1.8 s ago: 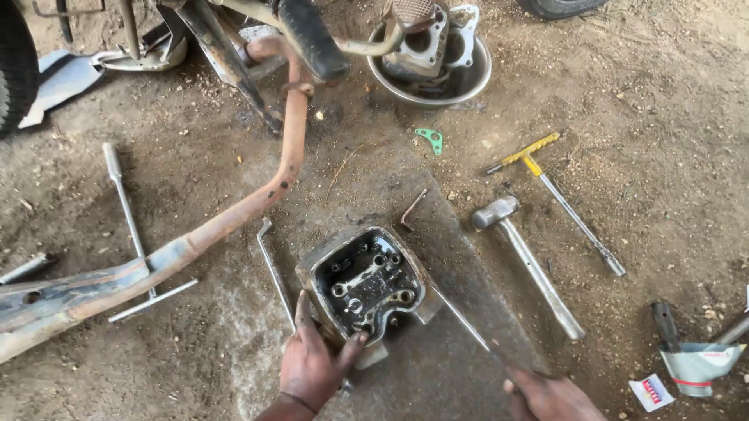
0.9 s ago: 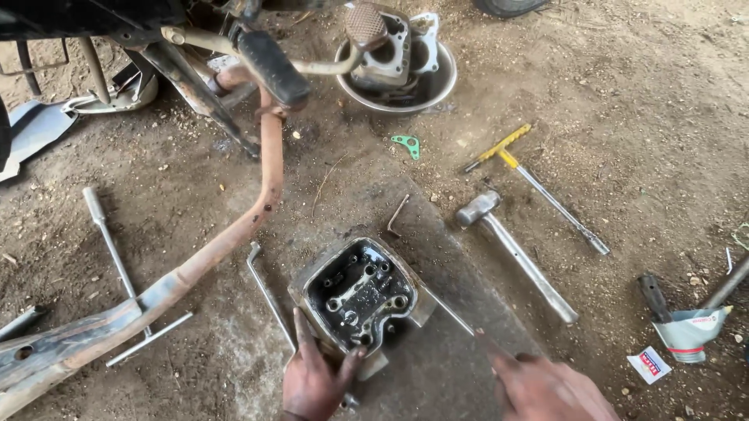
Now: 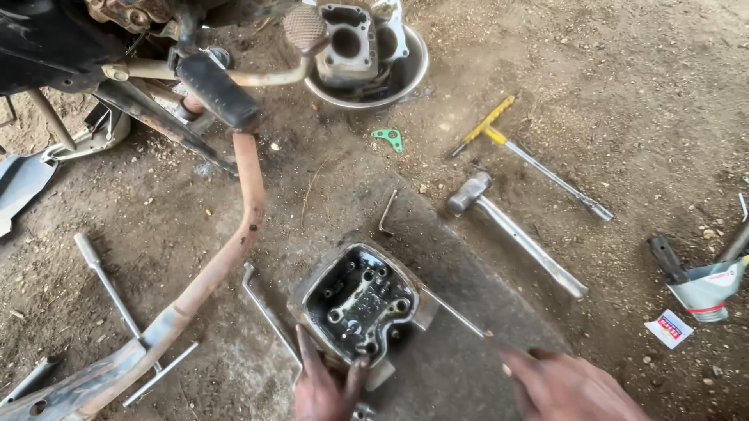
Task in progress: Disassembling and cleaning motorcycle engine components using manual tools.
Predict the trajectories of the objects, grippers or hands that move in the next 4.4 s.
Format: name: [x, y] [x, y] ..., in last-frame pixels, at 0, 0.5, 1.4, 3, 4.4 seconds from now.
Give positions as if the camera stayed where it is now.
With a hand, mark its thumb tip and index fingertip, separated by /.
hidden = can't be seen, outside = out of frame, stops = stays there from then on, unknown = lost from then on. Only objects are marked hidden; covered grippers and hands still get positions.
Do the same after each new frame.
finned metal cylinder head: [363, 311] [361, 308] [362, 308] [370, 307] [343, 306]
long green-handled screwdriver: [487, 337] [484, 331] [482, 335] hidden [484, 316]
left hand: [358, 357]/[299, 327] [362, 354]/[297, 329] [360, 353]/[295, 328] [358, 350]/[294, 317] [418, 416]/[409, 309]

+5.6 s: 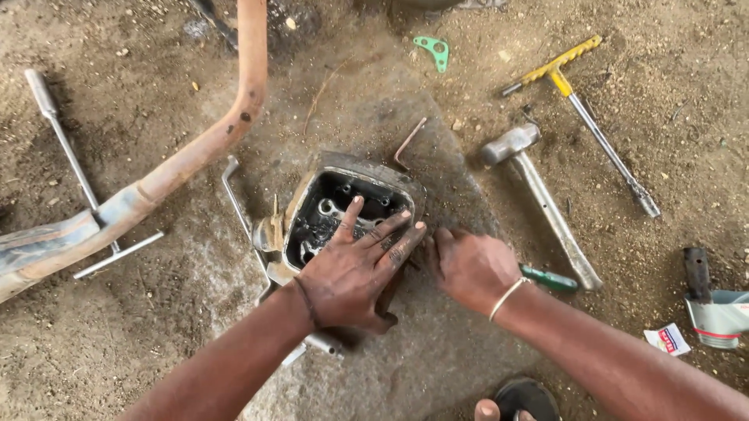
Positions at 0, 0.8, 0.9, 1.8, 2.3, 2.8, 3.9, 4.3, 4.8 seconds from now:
finned metal cylinder head: [349, 222] [345, 224] [347, 219] [351, 216] [354, 217] [348, 214] [345, 223] [347, 222] [333, 260]
long green-handled screwdriver: [497, 264] [492, 276] [494, 286] [494, 246] [480, 291] [488, 287] [476, 258] [466, 294] [492, 274]
left hand: [389, 338]/[415, 225] [391, 327]/[409, 232] [390, 321]/[408, 248] [332, 287]/[276, 183] [328, 283]/[279, 189] [324, 285]/[276, 190] [318, 284]/[274, 191] [317, 278]/[272, 188] [289, 307]/[270, 219]
right hand: [429, 245]/[444, 249] [425, 261]/[439, 264] [419, 268]/[431, 262] [422, 231]/[448, 246] [412, 282]/[428, 274] [410, 280]/[437, 285] [433, 251]/[434, 239] [405, 275]/[422, 275] [474, 269]/[461, 240]

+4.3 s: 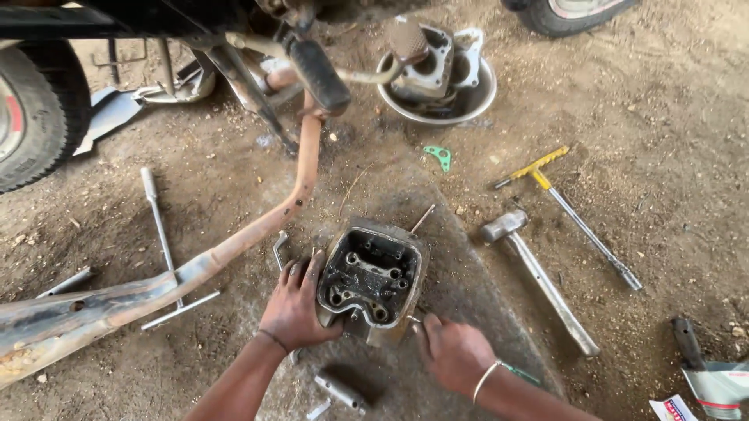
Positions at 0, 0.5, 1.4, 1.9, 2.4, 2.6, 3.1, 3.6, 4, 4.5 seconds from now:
finned metal cylinder head: [372, 281] [361, 306] [343, 321] [334, 316] [350, 303] [361, 307] [375, 300] stops
long green-handled screwdriver: [474, 350] [492, 325] [409, 302] [427, 325] [456, 314] [455, 319] [481, 347] [504, 344] [483, 333] [497, 354]
left hand: [345, 328]/[315, 251] [325, 338]/[313, 272] [301, 326]/[311, 311] [287, 317]/[294, 305] [312, 297]/[322, 278] [332, 290]/[333, 272] [366, 278]/[348, 244] [436, 367]/[419, 280] [436, 369]/[415, 283] [435, 361]/[406, 273]
right hand: [420, 330]/[434, 331] [477, 319]/[465, 295] [423, 332]/[411, 295] [433, 344]/[425, 323] [466, 340]/[453, 309] [467, 344]/[455, 314] [492, 369]/[483, 337] [511, 376]/[487, 334] [489, 340]/[471, 311] [502, 376]/[489, 337]

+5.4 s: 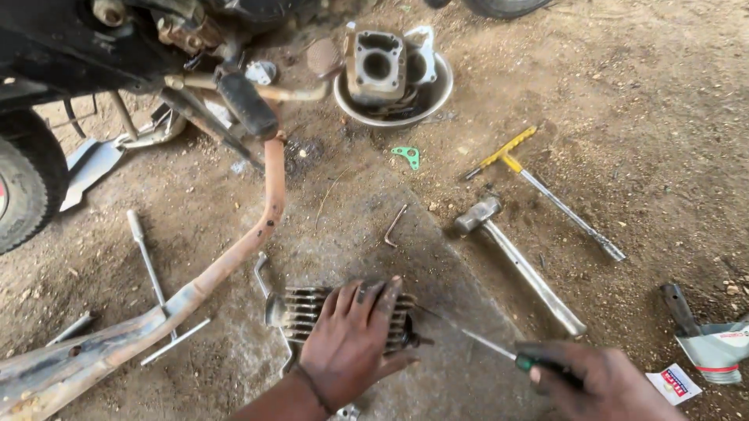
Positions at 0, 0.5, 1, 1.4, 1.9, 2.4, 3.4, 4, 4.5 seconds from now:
long green-handled screwdriver: [497, 349] [487, 322] [488, 325] [467, 324] [497, 334] [482, 334] [494, 353] [495, 357] [514, 358]
left hand: [416, 364]/[392, 278] [421, 365]/[398, 284] [419, 359]/[396, 283] [417, 358]/[392, 289] [410, 356]/[382, 285] [410, 356]/[382, 284] [402, 358]/[388, 285] [399, 364]/[389, 286] [392, 366]/[387, 292]
right hand: [536, 382]/[522, 355] [519, 344]/[515, 342] [515, 343]/[513, 339] [489, 355]/[488, 347] [523, 364]/[517, 339] [502, 361]/[499, 338] [510, 374]/[496, 354] [524, 382]/[507, 377] [543, 383]/[524, 363]

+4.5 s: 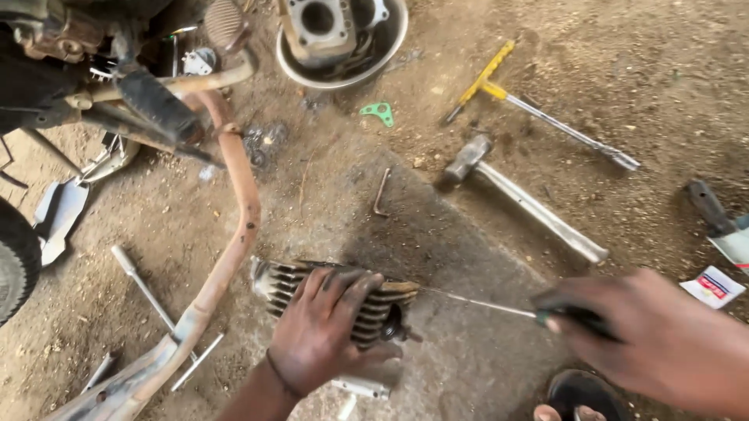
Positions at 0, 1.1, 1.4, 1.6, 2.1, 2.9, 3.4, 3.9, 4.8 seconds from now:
finned metal cylinder head: [336, 304] [319, 295] [317, 296] [318, 295] [315, 299] [315, 302] [320, 298] [316, 291] [314, 292]
long green-handled screwdriver: [523, 313] [507, 332] [497, 338] [524, 331] [533, 335] [520, 349] [493, 365] [511, 337] [509, 339]
left hand: [395, 350]/[371, 276] [366, 329]/[361, 269] [371, 340]/[365, 278] [371, 345]/[364, 281] [388, 358]/[379, 299] [415, 324]/[373, 294] [427, 346]/[382, 282] [416, 308]/[366, 259] [416, 300]/[370, 275]
right hand: [557, 335]/[536, 316] [540, 353]/[545, 337] [525, 378]/[522, 349] [558, 374]/[536, 341] [574, 357]/[565, 341] [550, 373]/[535, 348] [521, 366]/[516, 357] [553, 360]/[549, 353] [547, 365]/[536, 352]

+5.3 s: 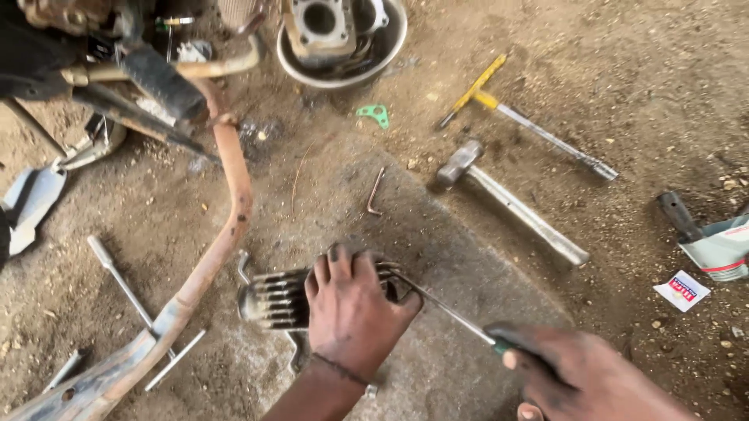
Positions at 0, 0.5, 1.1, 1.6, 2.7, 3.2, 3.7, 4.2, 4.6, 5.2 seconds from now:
finned metal cylinder head: [321, 296] [329, 299] [325, 303] [318, 300] [316, 304] [316, 306] [318, 300] [317, 306] [307, 306] [312, 291]
long green-handled screwdriver: [482, 336] [494, 272] [440, 338] [474, 316] [456, 320] [465, 301] [468, 285] [440, 346] [463, 290] [448, 261]
left hand: [420, 299]/[368, 269] [415, 299]/[365, 266] [404, 307]/[344, 264] [417, 308]/[340, 255] [377, 325]/[351, 252] [373, 329]/[349, 256] [370, 323]/[349, 253] [371, 326]/[343, 253] [369, 332]/[341, 259] [350, 331]/[336, 260]
right hand: [520, 374]/[500, 348] [531, 279]/[517, 276] [474, 373]/[458, 342] [508, 341]/[479, 316] [476, 338]/[454, 314] [492, 323]/[465, 304] [489, 304]/[467, 293] [454, 376]/[440, 338] [489, 309]/[458, 289] [483, 264]/[463, 259]

